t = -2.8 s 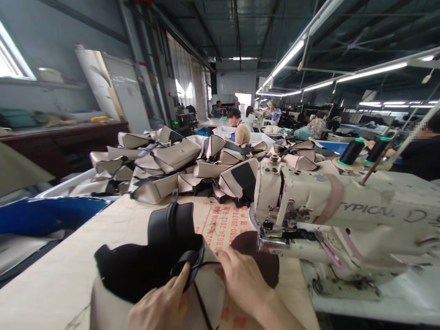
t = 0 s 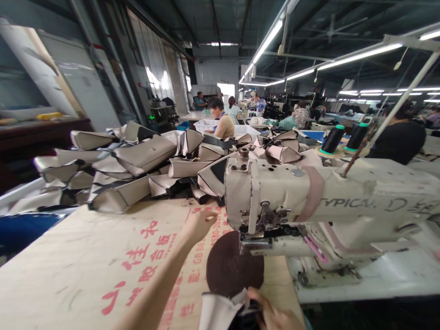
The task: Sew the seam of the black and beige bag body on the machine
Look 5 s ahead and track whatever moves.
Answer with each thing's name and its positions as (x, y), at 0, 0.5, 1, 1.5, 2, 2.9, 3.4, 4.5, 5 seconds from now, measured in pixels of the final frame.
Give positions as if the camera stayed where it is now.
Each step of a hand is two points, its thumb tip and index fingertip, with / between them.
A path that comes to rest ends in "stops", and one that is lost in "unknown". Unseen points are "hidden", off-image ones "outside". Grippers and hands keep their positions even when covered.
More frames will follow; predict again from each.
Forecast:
black and beige bag body: outside outside outside outside outside (245, 321) (244, 325) (209, 274) (198, 289)
left hand: (223, 225)/(223, 222) (222, 308)/(234, 291) (226, 299)/(237, 289) (249, 272)/(231, 288) (246, 276)/(240, 290) (236, 291)/(248, 281) (231, 291)/(241, 280) unknown

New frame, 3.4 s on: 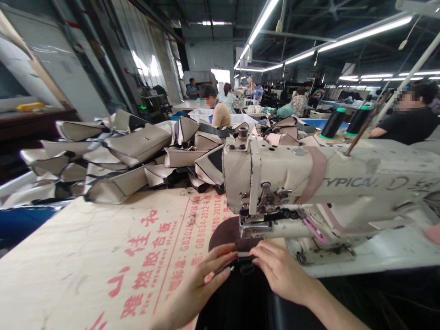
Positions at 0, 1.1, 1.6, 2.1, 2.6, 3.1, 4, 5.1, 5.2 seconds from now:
black and beige bag body: (244, 299) (207, 255) (198, 270) (184, 288) (177, 280) (174, 272) (174, 272) (172, 279) (170, 280)
right hand: (256, 260)/(249, 262) (240, 232)/(233, 237) (241, 229)/(237, 234) (243, 231)/(242, 242) (244, 233)/(240, 239) (242, 231)/(237, 234) (241, 229)/(237, 231) (366, 252)/(371, 235) (370, 250)/(373, 233)

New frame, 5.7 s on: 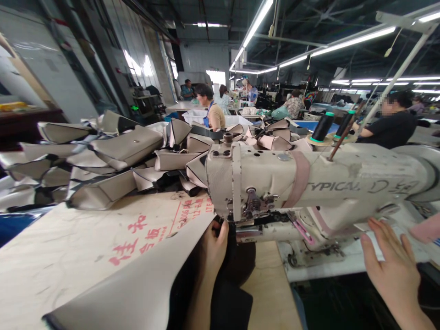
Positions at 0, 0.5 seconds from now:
black and beige bag body: (155, 286) (160, 278)
left hand: (225, 225)/(221, 231) (219, 220)/(221, 219)

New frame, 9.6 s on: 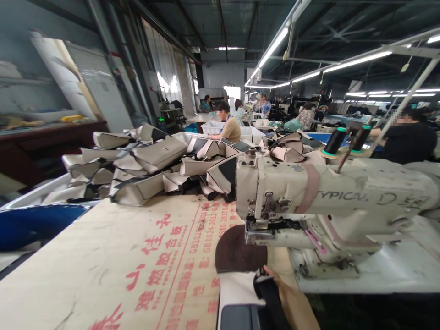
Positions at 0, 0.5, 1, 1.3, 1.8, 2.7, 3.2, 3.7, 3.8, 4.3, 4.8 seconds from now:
black and beige bag body with buckle strap: (247, 301) (197, 324) (220, 316) (240, 295) (247, 290) (237, 283) (238, 292) (240, 303) (236, 300) (240, 298) (236, 295)
right hand: (273, 294)/(264, 275) (261, 271)/(249, 257) (254, 266)/(243, 255) (258, 259)/(247, 249) (263, 273)/(249, 265) (258, 284)/(244, 277) unknown

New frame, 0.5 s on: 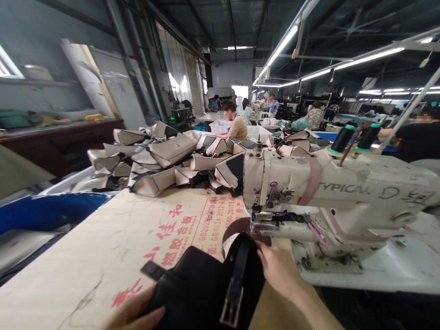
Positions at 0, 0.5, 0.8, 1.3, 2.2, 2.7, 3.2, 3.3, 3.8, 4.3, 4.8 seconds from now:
black and beige bag body with buckle strap: (206, 291) (226, 286) (244, 271) (249, 267) (241, 262) (242, 268) (243, 276) (240, 274) (244, 273) (240, 270) (237, 275)
right hand: (263, 253)/(253, 241) (256, 247)/(247, 238) (261, 242)/(251, 234) (265, 254)/(252, 247) (260, 262)/(248, 256) unknown

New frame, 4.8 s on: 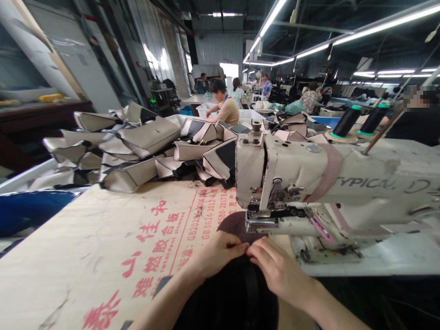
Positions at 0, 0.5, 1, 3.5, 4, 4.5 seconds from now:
black and beige bag body with buckle strap: (230, 295) (232, 297) (233, 286) (189, 257) (187, 251) (191, 242)
left hand: (247, 245)/(236, 259) (232, 263)/(245, 256) (237, 249)/(244, 252) (250, 228)/(240, 228) (244, 219)/(236, 217) (233, 220)/(233, 218)
right hand: (256, 262)/(246, 261) (255, 255)/(247, 255) (253, 249)/(246, 250) (250, 225)/(243, 232) (249, 225)/(242, 229) (251, 222)/(239, 226)

